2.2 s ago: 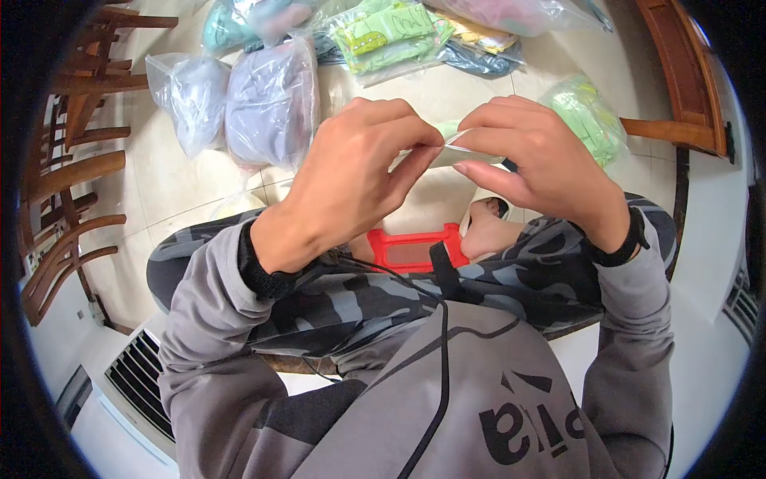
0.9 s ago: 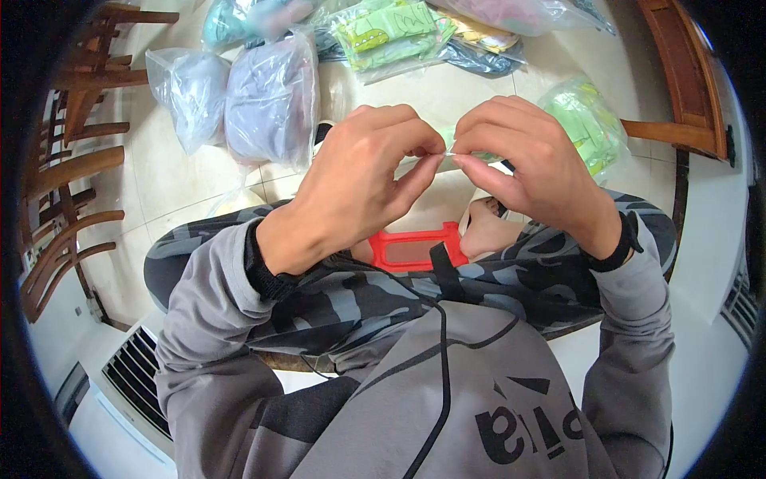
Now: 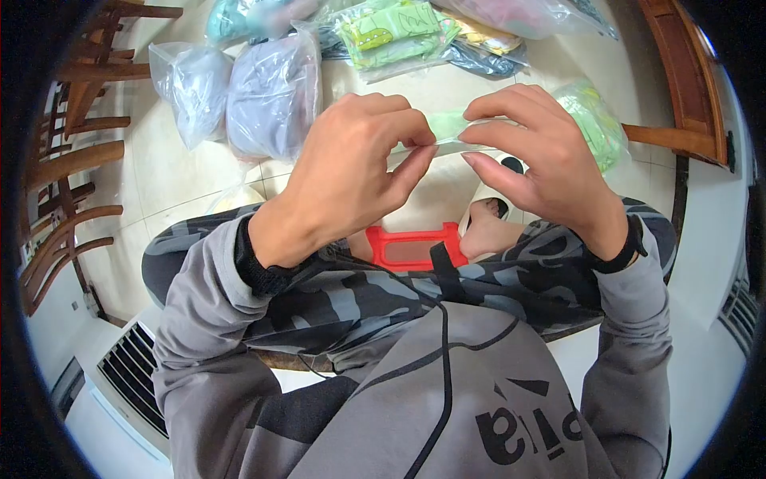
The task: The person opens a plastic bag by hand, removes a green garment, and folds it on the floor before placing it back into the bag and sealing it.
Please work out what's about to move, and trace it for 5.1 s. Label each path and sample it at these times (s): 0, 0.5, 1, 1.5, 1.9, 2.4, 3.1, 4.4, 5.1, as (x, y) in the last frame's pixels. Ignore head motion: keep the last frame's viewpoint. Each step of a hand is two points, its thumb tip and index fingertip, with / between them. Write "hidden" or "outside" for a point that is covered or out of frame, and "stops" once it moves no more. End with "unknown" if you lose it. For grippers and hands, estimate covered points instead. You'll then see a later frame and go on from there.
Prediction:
clear zip bag with green garment: (448, 132) (449, 140) (450, 147) (450, 149) (454, 169) (450, 141) (453, 146) (463, 157) (471, 142)
left hand: (425, 150)/(419, 145) (426, 152)/(421, 148) (427, 164)/(428, 157) (429, 167)/(426, 162) (429, 170)/(429, 163) (426, 167)/(431, 156) (429, 165)/(432, 159) (435, 167)/(440, 160) (386, 142)/(386, 135)
right hand: (477, 158)/(479, 140) (478, 159)/(474, 141) (474, 162)/(473, 149) (473, 166)/(474, 155) (467, 169)/(468, 157) (470, 162)/(475, 151) (475, 164)/(480, 153) (477, 164)/(482, 153) (532, 133)/(538, 123)

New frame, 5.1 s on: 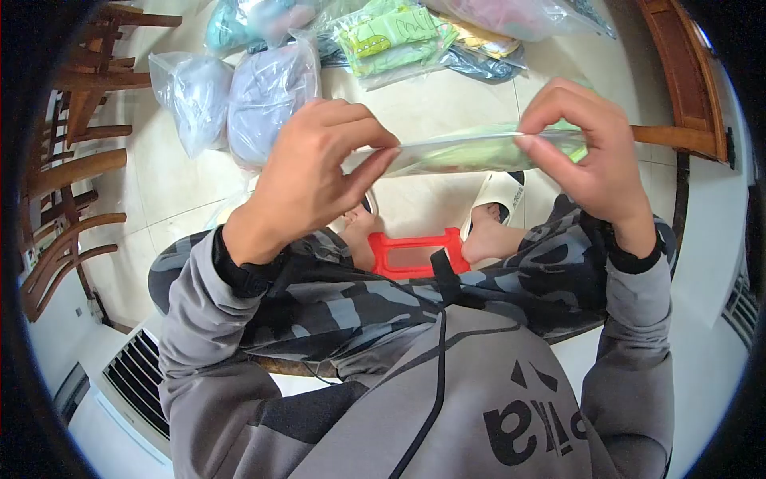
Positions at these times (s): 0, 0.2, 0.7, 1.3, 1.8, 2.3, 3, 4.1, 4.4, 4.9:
clear zip bag with green garment: (467, 153) (481, 124) (480, 139) (483, 144) (464, 127) (464, 136) (462, 138) (471, 144) stops
left hand: (384, 155)/(383, 148) (354, 139)/(353, 134) (365, 126)/(372, 90) (448, 162)/(451, 156) (433, 155)/(436, 146) (440, 158)/(449, 142) (440, 157)/(442, 145) (449, 150)/(454, 131) (444, 164)/(448, 154) (441, 166)/(448, 156)
right hand: (527, 143)/(533, 133) (569, 124)/(579, 121) (555, 140)/(560, 133) (496, 154)/(503, 131) (499, 146)/(502, 130) (496, 158)/(496, 149) (489, 148)/(486, 127) (489, 153)/(492, 142) (487, 160)/(494, 149) (485, 162)/(492, 151)

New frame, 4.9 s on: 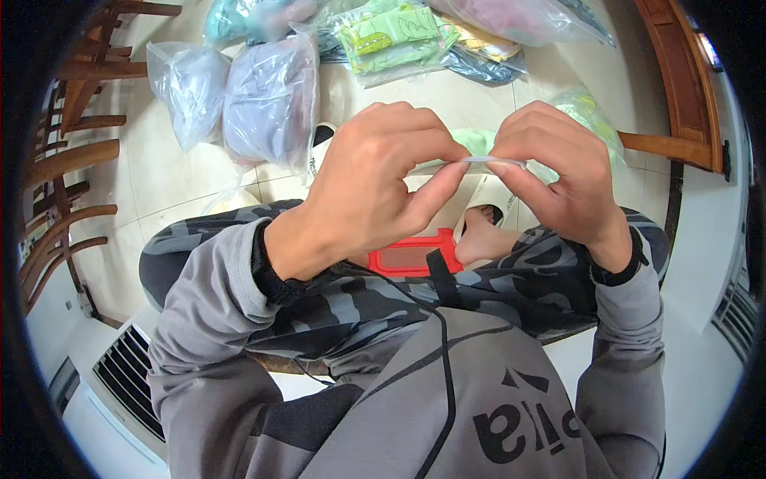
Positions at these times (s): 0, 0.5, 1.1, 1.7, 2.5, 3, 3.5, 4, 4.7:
clear zip bag with green garment: (473, 148) (471, 150) (462, 154) (461, 157) (469, 153) (470, 154) (466, 154) (471, 167) (470, 174)
left hand: (446, 168)/(454, 158) (446, 171)/(448, 161) (447, 180)/(444, 174) (447, 184)/(445, 175) (449, 176)/(455, 163) stops
right hand: (491, 167)/(499, 155) (493, 164)/(493, 142) (484, 178)/(487, 165) (480, 181)/(485, 170) (486, 174)/(492, 162) (485, 171)/(493, 160) (482, 177)/(491, 167) (488, 169)/(496, 159) (482, 174)/(485, 162)

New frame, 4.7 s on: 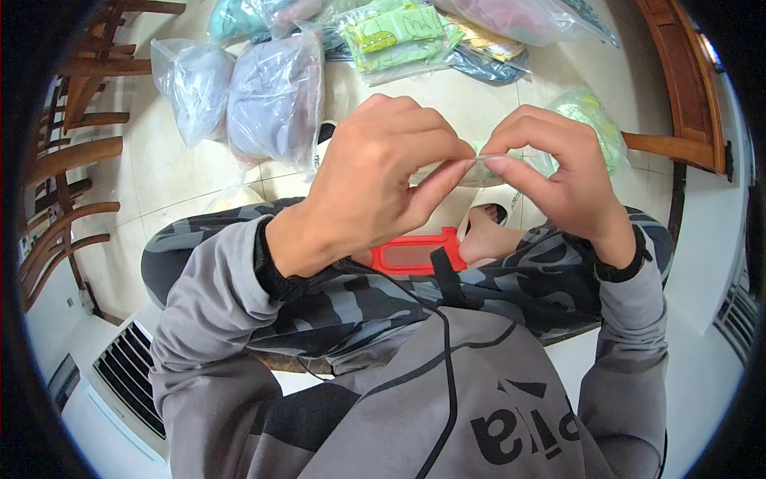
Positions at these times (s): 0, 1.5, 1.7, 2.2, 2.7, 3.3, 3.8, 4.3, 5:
clear zip bag with green garment: (478, 165) (566, 56) (585, 73) (585, 67) (602, 334) (595, 143) (528, 146) (517, 97) (466, 97)
left hand: (452, 165)/(460, 158) (373, 84)/(371, 59) (410, 73)/(399, 21) unknown
right hand: (489, 165)/(493, 153) (712, 85)/(697, 64) (714, 90)/(696, 77) (705, 86)/(685, 72) (703, 260)/(707, 211) (629, 118)/(619, 99) (535, 144)/(531, 133) (560, 135)/(557, 132) (528, 105)/(525, 105)

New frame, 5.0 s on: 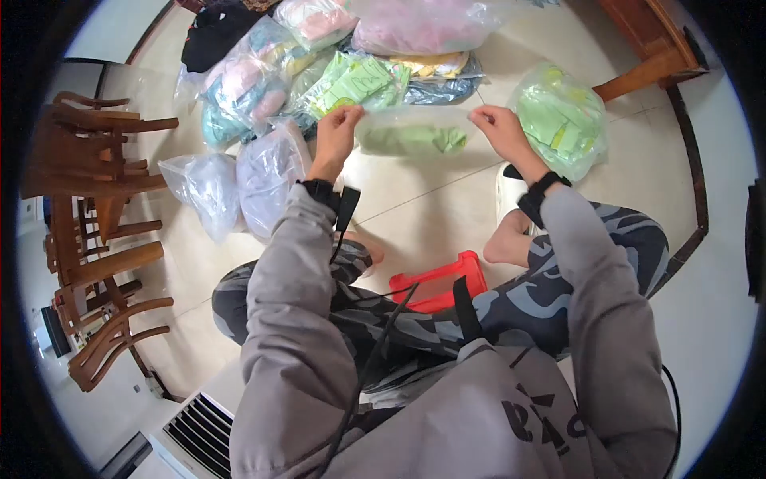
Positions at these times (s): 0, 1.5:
clear zip bag with green garment: (413, 134) (419, 183)
left hand: (358, 106)/(363, 113) (383, 174)/(381, 184)
right hand: (470, 114)/(472, 115) (445, 166)/(453, 162)

